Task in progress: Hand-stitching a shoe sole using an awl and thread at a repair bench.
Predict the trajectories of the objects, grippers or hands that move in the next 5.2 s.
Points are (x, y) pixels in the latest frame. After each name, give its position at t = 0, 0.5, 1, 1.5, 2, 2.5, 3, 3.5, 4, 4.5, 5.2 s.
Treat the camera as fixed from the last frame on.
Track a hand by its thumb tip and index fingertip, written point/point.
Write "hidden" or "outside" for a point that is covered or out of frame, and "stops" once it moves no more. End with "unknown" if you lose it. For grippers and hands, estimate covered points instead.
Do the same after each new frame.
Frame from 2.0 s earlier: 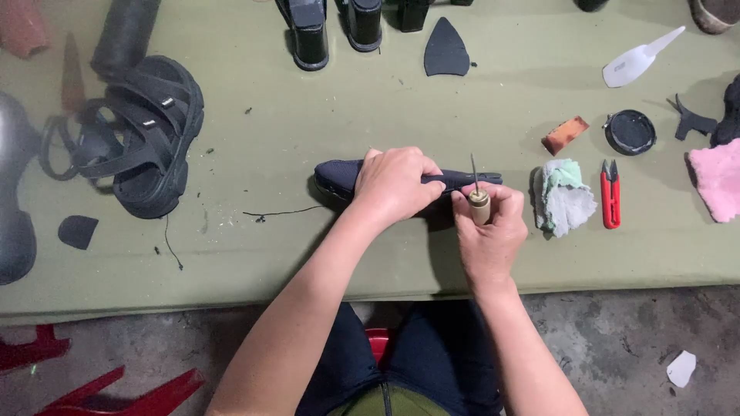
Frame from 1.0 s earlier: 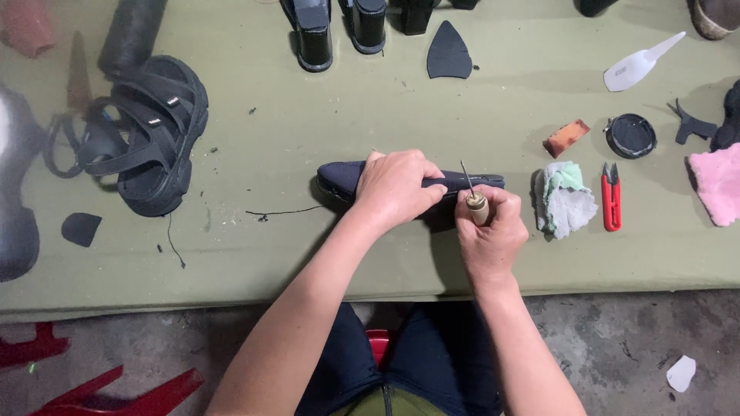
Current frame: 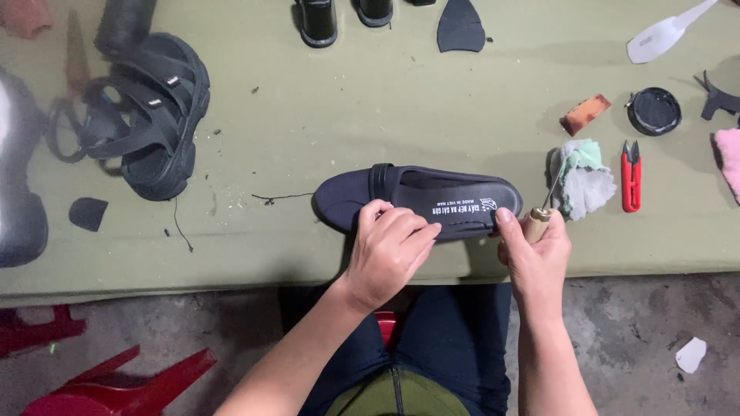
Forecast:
dark navy slip-on shoe: (419, 201) (416, 205) (420, 198) (418, 193) (414, 177) (419, 174) (421, 174) (421, 175) (416, 182) (413, 194) (418, 163)
wooden-handled awl: (540, 216) (535, 221) (537, 207) (521, 192) (523, 155) (524, 152) (524, 152) (525, 153) (517, 188) (486, 300) (471, 247)
left hand: (432, 235)/(438, 229) (433, 223)/(441, 215) (436, 213)/(440, 214) (431, 205)/(438, 203) (436, 161)/(443, 164) (431, 157)/(444, 163) (425, 158)/(440, 164) (424, 159)/(440, 164) (436, 220)/(450, 188) (426, 214)/(432, 220) (443, 174)/(449, 162)
right hand: (501, 210)/(521, 231) (498, 218)/(519, 234) (500, 204)/(527, 210) (473, 219)/(495, 167) (486, 166)/(493, 153) (488, 162)/(491, 153) (487, 162)/(491, 152) (489, 162)/(492, 151) (478, 199)/(503, 165) (466, 305)/(465, 285) (468, 260)/(469, 226)

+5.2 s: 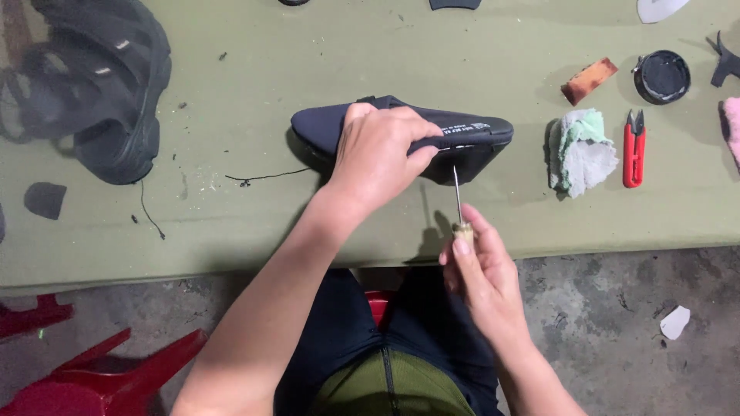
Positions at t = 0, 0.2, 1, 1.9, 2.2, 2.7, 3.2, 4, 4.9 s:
dark navy slip-on shoe: (405, 136) (403, 132) (402, 131) (406, 128) (406, 128) (406, 129) (403, 136) (391, 150) (386, 178)
wooden-handled awl: (462, 229) (460, 210) (454, 197) (456, 192) (455, 194) (454, 195) (447, 223) (439, 237) (453, 262)
left hand: (432, 148)/(439, 135) (430, 136)/(437, 132) (426, 127)/(433, 130) (430, 132)/(438, 124) (430, 130)/(435, 125) (428, 137)/(436, 126) (422, 166)/(429, 161) (403, 170)/(414, 174) (393, 198)/(412, 206)
right hand: (459, 243)/(461, 205) (462, 221)/(468, 183) (453, 206)/(453, 170) (457, 204)/(456, 165) (457, 207)/(457, 170) (455, 208)/(457, 170) (439, 236)/(441, 209) (436, 246)/(441, 222) (450, 278)/(457, 252)

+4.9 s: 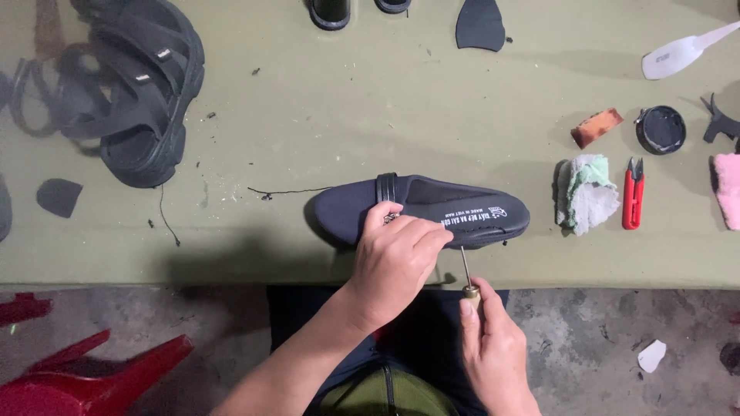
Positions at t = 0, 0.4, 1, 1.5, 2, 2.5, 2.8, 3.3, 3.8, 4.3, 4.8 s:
wooden-handled awl: (471, 292) (469, 288) (469, 282) (472, 282) (472, 282) (469, 280) (469, 272) (471, 269) (469, 265) (469, 266) (462, 260)
left hand: (426, 230)/(446, 240) (422, 228)/(442, 241) (423, 231)/(440, 239) (416, 232)/(438, 240) (418, 233)/(439, 240) (416, 235)/(438, 237) (418, 234)/(440, 234) (426, 231)/(443, 230) stops
right hand: (468, 308)/(474, 282) (467, 304)/(474, 279) (466, 296)/(474, 272) (472, 293)/(460, 274) (480, 290)/(455, 277) (474, 291)/(454, 273) (466, 286)/(471, 264) (469, 285)/(475, 258) (467, 279)/(470, 257) (469, 278)/(466, 258) (461, 273)/(464, 250)

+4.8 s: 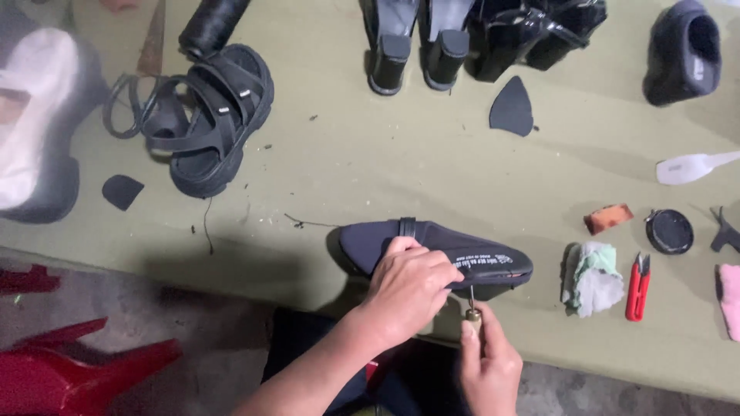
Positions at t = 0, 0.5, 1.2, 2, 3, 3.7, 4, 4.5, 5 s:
dark navy slip-on shoe: (434, 254) (436, 263) (438, 275) (443, 279) (451, 272) (456, 272) stops
wooden-handled awl: (472, 314) (465, 316) (461, 325) (461, 326) (473, 323) (477, 331) stops
left hand: (443, 285)/(457, 280) (441, 285)/(453, 295) (442, 298)/(451, 306) (444, 302)/(451, 313) (454, 297)/(463, 302) (466, 304)/(470, 297) (465, 303)/(470, 296) (459, 301)/(469, 298) (470, 303)/(471, 295)
right hand: (469, 327)/(474, 306) (468, 324)/(458, 326) (458, 333)/(458, 319) (458, 333)/(451, 323) (467, 331)/(474, 314) (473, 339)/(465, 320) stops

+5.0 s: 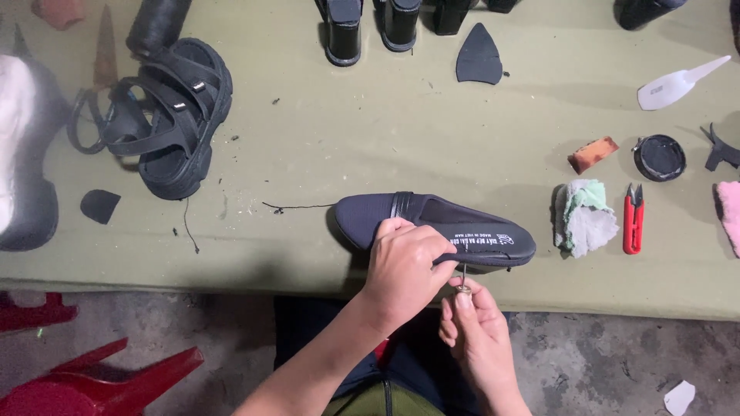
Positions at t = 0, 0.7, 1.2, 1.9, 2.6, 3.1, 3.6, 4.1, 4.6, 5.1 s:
dark navy slip-on shoe: (435, 230) (432, 232) (431, 233) (426, 181) (415, 163) (399, 157) (399, 153) (399, 155) stops
wooden-handled awl: (462, 291) (456, 295) (455, 295) (446, 255) (447, 228) (441, 224) (433, 218) (433, 211) stops
left hand: (450, 261)/(450, 252) (432, 245)/(446, 248) (443, 234)/(444, 247) (437, 167)/(443, 171) (420, 148)/(427, 149) (410, 158)/(413, 160) (408, 156)/(416, 152) (406, 154)/(412, 166) (405, 152)/(405, 171) (405, 163)/(408, 176)
right hand: (459, 297)/(448, 282) (451, 300)/(445, 286) (449, 300)/(442, 286) (451, 228)/(434, 222) (447, 198)/(430, 201) (439, 206)/(424, 204) (435, 201)/(421, 194) (434, 200)/(425, 187) (439, 197)/(440, 185) (433, 209)/(469, 166)

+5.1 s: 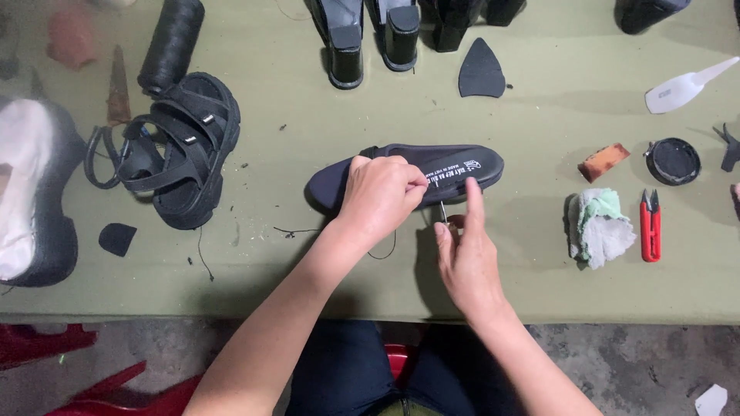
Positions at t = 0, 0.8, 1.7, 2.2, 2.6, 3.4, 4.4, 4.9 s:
dark navy slip-on shoe: (407, 179) (407, 180) (406, 180) (407, 183) (405, 185) (405, 177) (385, 170) (381, 170)
wooden-handled awl: (445, 224) (448, 228) (448, 226) (448, 226) (448, 227) (451, 212) (427, 207) (418, 210)
left hand: (413, 182)/(416, 195) (417, 179)/(420, 192) (424, 173)/(423, 191) (427, 163)/(429, 175) (433, 162)/(436, 175) (416, 171)/(413, 184) (398, 179)/(404, 183) (405, 194)/(400, 188)
right hand: (444, 228)/(477, 183) (445, 234)/(459, 190) (445, 232)/(459, 187) (445, 232)/(458, 188) (444, 233)/(458, 189) (447, 219)/(457, 174) (422, 214)/(435, 175) (416, 220)/(432, 181)

